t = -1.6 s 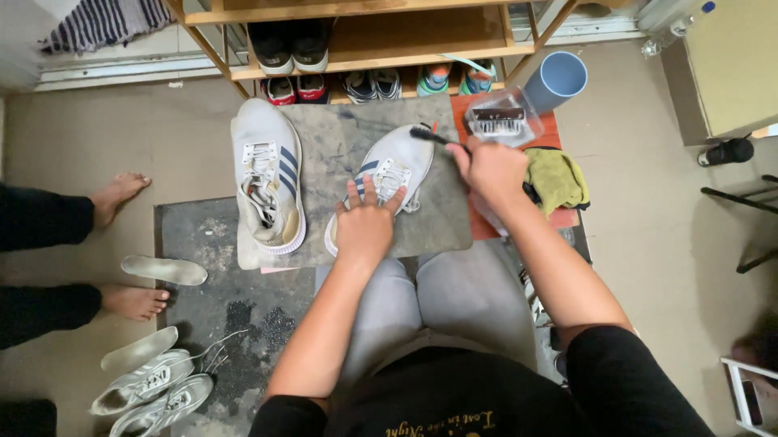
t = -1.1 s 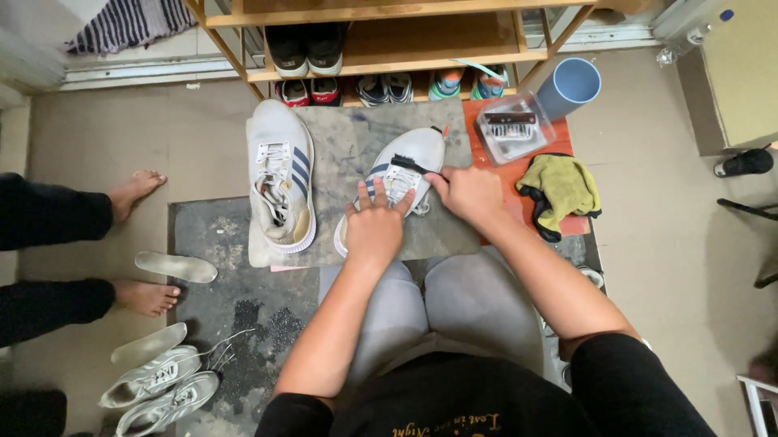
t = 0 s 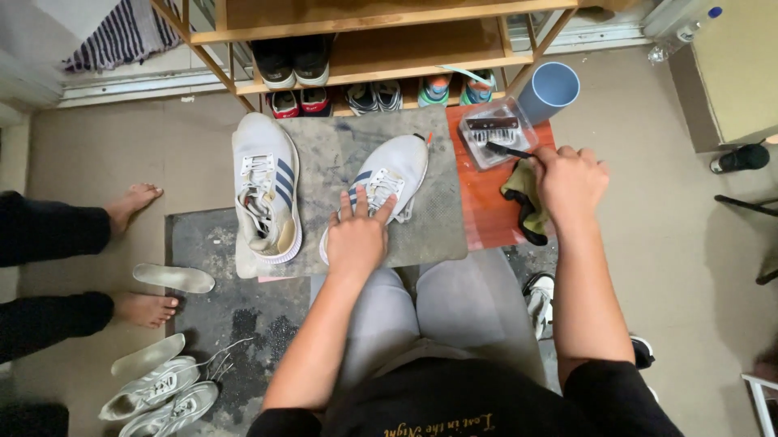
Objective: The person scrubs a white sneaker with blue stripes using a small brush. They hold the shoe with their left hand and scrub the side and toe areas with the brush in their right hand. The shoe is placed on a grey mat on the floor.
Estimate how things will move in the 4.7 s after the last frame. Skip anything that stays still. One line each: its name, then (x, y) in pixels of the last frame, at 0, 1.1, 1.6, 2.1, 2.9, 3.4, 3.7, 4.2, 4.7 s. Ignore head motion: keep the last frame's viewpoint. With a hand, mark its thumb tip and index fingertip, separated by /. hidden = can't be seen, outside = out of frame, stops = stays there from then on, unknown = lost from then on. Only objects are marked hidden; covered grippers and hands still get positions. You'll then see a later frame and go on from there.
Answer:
small black brush: (518, 153) (519, 147) (439, 156) (426, 159) (423, 154) (411, 162) (401, 168) (409, 159) (428, 152)
right hand: (536, 161)/(539, 158) (536, 167)/(539, 168) (454, 163)/(460, 163) (437, 166)/(445, 163) (436, 165)/(448, 169) (417, 167)/(434, 174) (408, 172)/(425, 177) (410, 165)/(427, 171) (430, 159)/(447, 168)

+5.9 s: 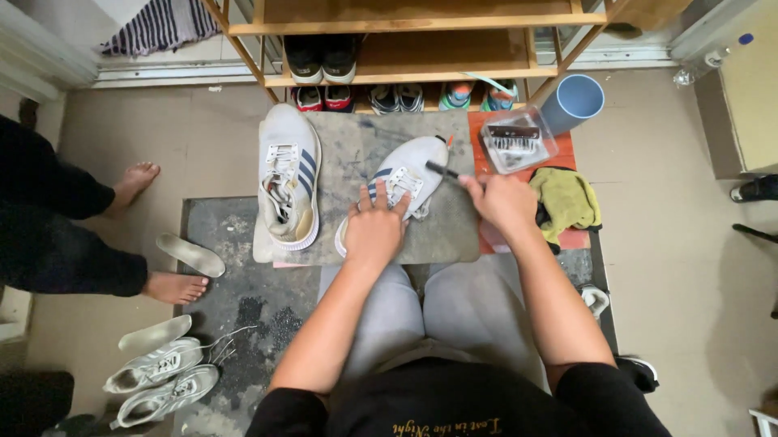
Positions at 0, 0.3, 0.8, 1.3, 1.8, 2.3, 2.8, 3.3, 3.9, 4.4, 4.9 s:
small black brush: (455, 175) (460, 165) (468, 163) (441, 191) (435, 203) (428, 208) (418, 218) (426, 205) (407, 209) (412, 196) (448, 192)
left hand: (407, 222)/(407, 197) (406, 222)/(406, 196) (405, 222)/(405, 196) (410, 211)/(401, 191) (400, 216)/(394, 202) (386, 217)/(378, 213) (383, 220)/(383, 194) (390, 225)/(387, 209) (390, 218)/(387, 215) (399, 212)/(396, 210) (385, 246)/(377, 201)
right hand: (462, 181)/(474, 194) (468, 174)/(479, 186) (476, 175)/(486, 188) (450, 194)/(461, 210) (445, 208)/(453, 222) (441, 220)/(446, 232) (432, 230)/(437, 241) (438, 216)/(441, 221) (404, 224)/(405, 200) (413, 209)/(415, 203) (440, 212)/(444, 201)

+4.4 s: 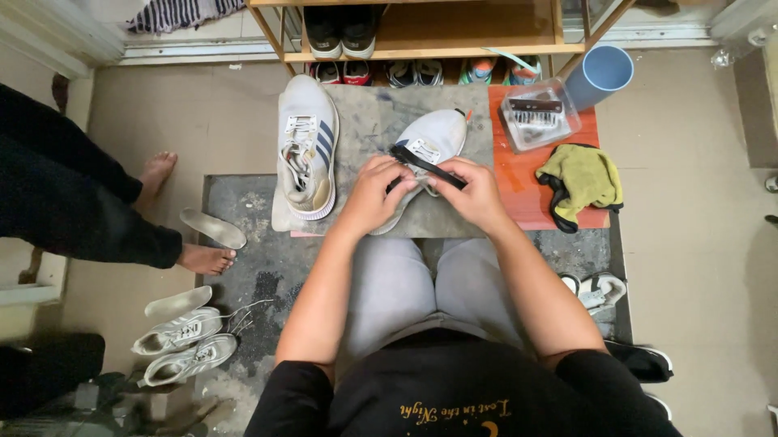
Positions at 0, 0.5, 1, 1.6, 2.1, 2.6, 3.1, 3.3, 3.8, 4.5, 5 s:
white sneaker with blue stripes: (418, 155) (419, 160) (424, 156) (422, 146) (420, 147) (422, 145) (424, 147) (425, 145) (426, 149) (414, 142) (393, 137)
small black brush: (429, 168) (465, 167) (475, 146) (418, 177) (448, 149) (443, 158) (462, 141) (439, 162) (473, 143) (460, 154) (565, 126)
left hand: (415, 183)/(412, 181) (400, 219)/(394, 172) (392, 182)/(376, 176) (376, 169)/(389, 144) (384, 173)/(386, 160) (388, 172)/(396, 153) (391, 178)/(396, 153) (391, 177)/(396, 154) (402, 174)/(400, 159) (384, 171)/(387, 154) (387, 173)/(367, 151)
right hand: (430, 180)/(432, 174) (456, 186)/(460, 176) (485, 163)/(487, 157) (432, 186)/(441, 198) (462, 159)/(469, 172) (453, 154)/(468, 149) (471, 139)/(492, 134) (440, 163)/(461, 155) (482, 143)/(504, 140) (468, 157)/(488, 160) (577, 148)/(587, 150)

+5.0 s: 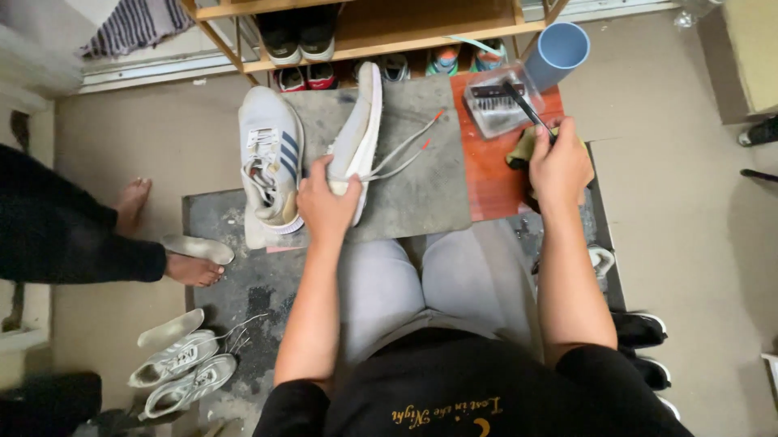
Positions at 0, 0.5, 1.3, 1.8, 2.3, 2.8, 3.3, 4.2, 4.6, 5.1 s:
white sneaker with blue stripes: (355, 141) (360, 138) (360, 134) (371, 142) (380, 144) (379, 143) (377, 139) stops
small black brush: (528, 109) (519, 115) (525, 123) (446, 143) (407, 157) (434, 123) (415, 155) (427, 116) (431, 92) (429, 80)
left hand: (355, 178)/(331, 159) (348, 191)/(343, 150) (378, 201)/(327, 146) (373, 212)/(336, 148) (377, 214)/(347, 150) stops
right hand: (542, 131)/(552, 131) (533, 112)/(539, 108) (542, 136)/(553, 138) (464, 142)/(478, 138) (403, 152)/(436, 147) (437, 116)/(468, 120) (416, 152)/(441, 141) (429, 112)/(458, 109) (434, 88)/(460, 80) (432, 76)/(457, 72)

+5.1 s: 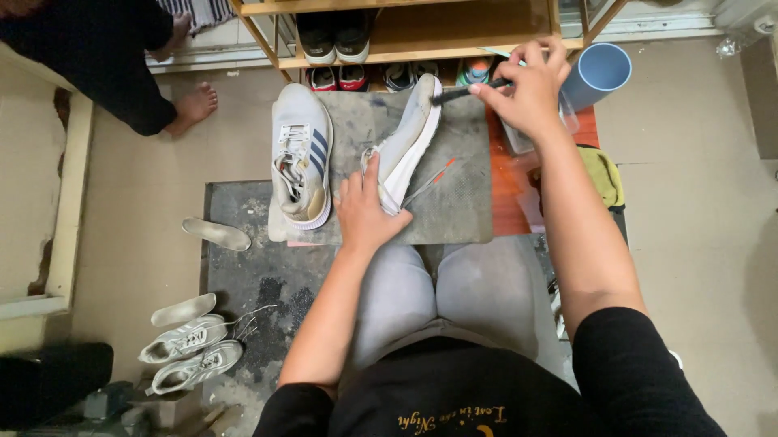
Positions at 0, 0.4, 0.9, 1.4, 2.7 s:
small black brush: (467, 91) (451, 137) (430, 172) (425, 182) (410, 194)
right hand: (470, 87)/(495, 85) (454, 133)/(481, 131) (435, 167)/(456, 165) (428, 183)/(454, 181) (418, 196)/(445, 197)

